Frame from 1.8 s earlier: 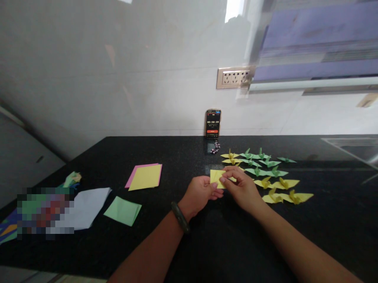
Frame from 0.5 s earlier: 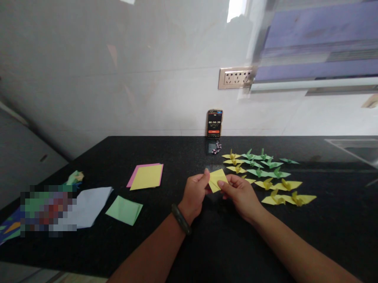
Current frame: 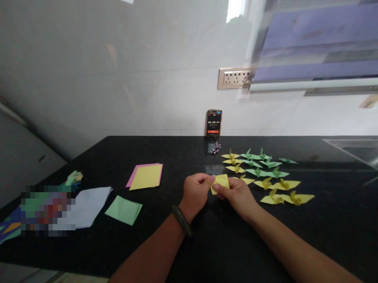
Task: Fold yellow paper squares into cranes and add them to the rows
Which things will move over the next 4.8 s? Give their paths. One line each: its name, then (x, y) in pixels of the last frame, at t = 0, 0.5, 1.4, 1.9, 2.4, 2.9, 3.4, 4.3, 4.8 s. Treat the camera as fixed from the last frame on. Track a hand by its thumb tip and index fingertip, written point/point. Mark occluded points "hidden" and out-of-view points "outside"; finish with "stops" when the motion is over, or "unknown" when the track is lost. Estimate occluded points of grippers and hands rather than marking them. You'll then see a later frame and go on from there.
folded yellow paper: (220, 182) (217, 178) (216, 175) (217, 175) (218, 177) (219, 176) (219, 178) (218, 178) (218, 182)
left hand: (215, 177)/(215, 183) (213, 172)/(213, 179) (211, 174)/(213, 176) (212, 177)/(214, 177) (224, 183)/(222, 181) (222, 182)/(221, 183) (220, 182)/(216, 179) (214, 172)/(217, 176) (219, 177)/(221, 180)
right hand: (213, 185)/(217, 192) (217, 180)/(214, 182) (223, 184)/(213, 183) (221, 180)/(220, 185) (222, 180)/(220, 181) (221, 180)/(227, 169) (218, 184)/(224, 190) (215, 183)/(218, 187) (223, 179)/(219, 176)

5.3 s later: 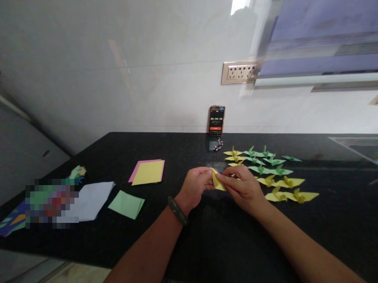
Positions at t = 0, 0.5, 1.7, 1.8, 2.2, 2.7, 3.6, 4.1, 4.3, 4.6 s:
folded yellow paper: (218, 180) (217, 181) (215, 187) (217, 188) (217, 188) (219, 187) (221, 188) (218, 189) (217, 187) (217, 185)
left hand: (216, 171)/(220, 175) (216, 170)/(219, 173) (217, 173)/(217, 179) (218, 174)/(218, 180) (224, 177)/(218, 186) (223, 175)/(218, 182) (221, 176)/(219, 184) (219, 174)/(217, 183) (217, 173)/(215, 182) (215, 171)/(214, 180)
right hand: (225, 181)/(214, 177) (223, 183)/(212, 176) (215, 185)/(219, 191) (213, 187)/(221, 195) (215, 188)/(226, 199) (216, 187)/(224, 196) (212, 191)/(220, 197) (216, 183)/(219, 195) (214, 182)/(220, 193) (213, 185)/(217, 194)

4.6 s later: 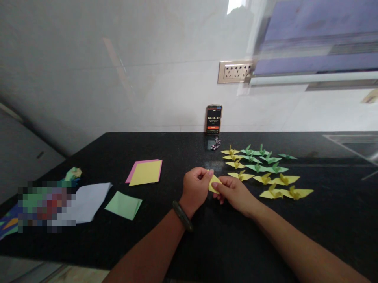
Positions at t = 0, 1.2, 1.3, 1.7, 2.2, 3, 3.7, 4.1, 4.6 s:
folded yellow paper: (214, 184) (216, 180) (215, 179) (211, 179) (213, 176) (217, 178) (219, 178) stops
left hand: (212, 170)/(211, 179) (216, 169)/(216, 176) (214, 168)/(215, 175) (210, 166)/(210, 175) (212, 167)/(213, 174) (217, 171)/(216, 177) (220, 174)/(217, 172) (220, 175)/(215, 174) (220, 178)/(217, 174)
right hand: (210, 184)/(214, 193) (216, 177)/(216, 189) (219, 173)/(216, 187) (216, 176)/(217, 183) (214, 180)/(217, 180) (219, 181)/(224, 185) (217, 180)/(224, 184) (219, 175)/(220, 177) (220, 177)/(218, 175)

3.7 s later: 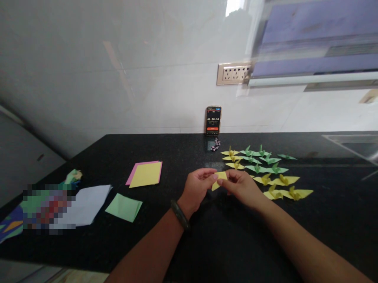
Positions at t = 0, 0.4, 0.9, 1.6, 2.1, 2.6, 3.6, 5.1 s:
left hand: (220, 176)/(217, 173) (220, 176)/(215, 176) (220, 179)/(217, 175) (217, 171)/(219, 181) (217, 176)/(217, 180) (218, 174)/(216, 180) (220, 180)/(220, 188) (222, 177)/(220, 174)
right hand: (217, 181)/(224, 186) (219, 177)/(220, 178) (220, 178)/(218, 177) (223, 178)/(221, 181) (218, 176)/(219, 180) (219, 176)/(220, 182) (221, 172)/(228, 183) (220, 172)/(222, 177)

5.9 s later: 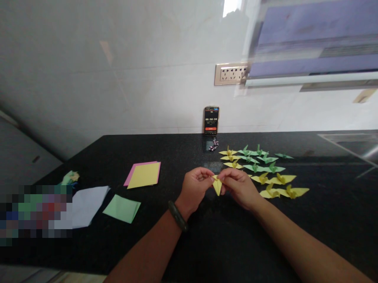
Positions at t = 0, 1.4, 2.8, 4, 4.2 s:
folded yellow paper: (217, 184) (215, 184) (216, 175) (212, 174) (215, 177)
left hand: (218, 178)/(214, 176) (216, 176)/(215, 182) (218, 178)/(219, 179) (211, 170)/(210, 175) (216, 175)/(215, 177)
right hand: (219, 177)/(218, 179) (217, 176)/(217, 181) (219, 175)/(215, 167) (217, 176)/(216, 171) (219, 175)/(217, 172)

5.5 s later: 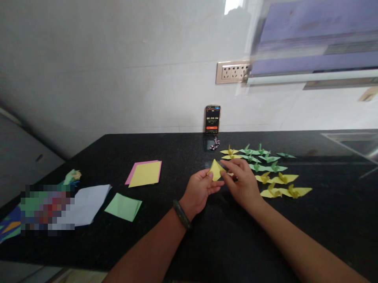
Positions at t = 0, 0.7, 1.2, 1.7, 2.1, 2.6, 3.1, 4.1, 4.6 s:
folded yellow paper: (216, 171) (215, 170) (214, 170) (215, 176) (217, 168) (219, 175) (216, 174) (220, 179) (222, 182)
left hand: (216, 173)/(218, 172) (214, 171)/(219, 171) (221, 179)/(221, 172) (220, 180)/(223, 171) (206, 165)/(218, 169) (209, 167)/(218, 170) (206, 165)/(217, 172) (216, 172)/(223, 174) (221, 177)/(228, 180)
right hand: (224, 172)/(220, 162) (225, 171)/(220, 169) (223, 172)/(223, 173) (221, 180)/(212, 180) (221, 175)/(214, 172) (225, 173)/(213, 178) (221, 177)/(211, 175) (223, 169)/(224, 164) (224, 169)/(221, 171)

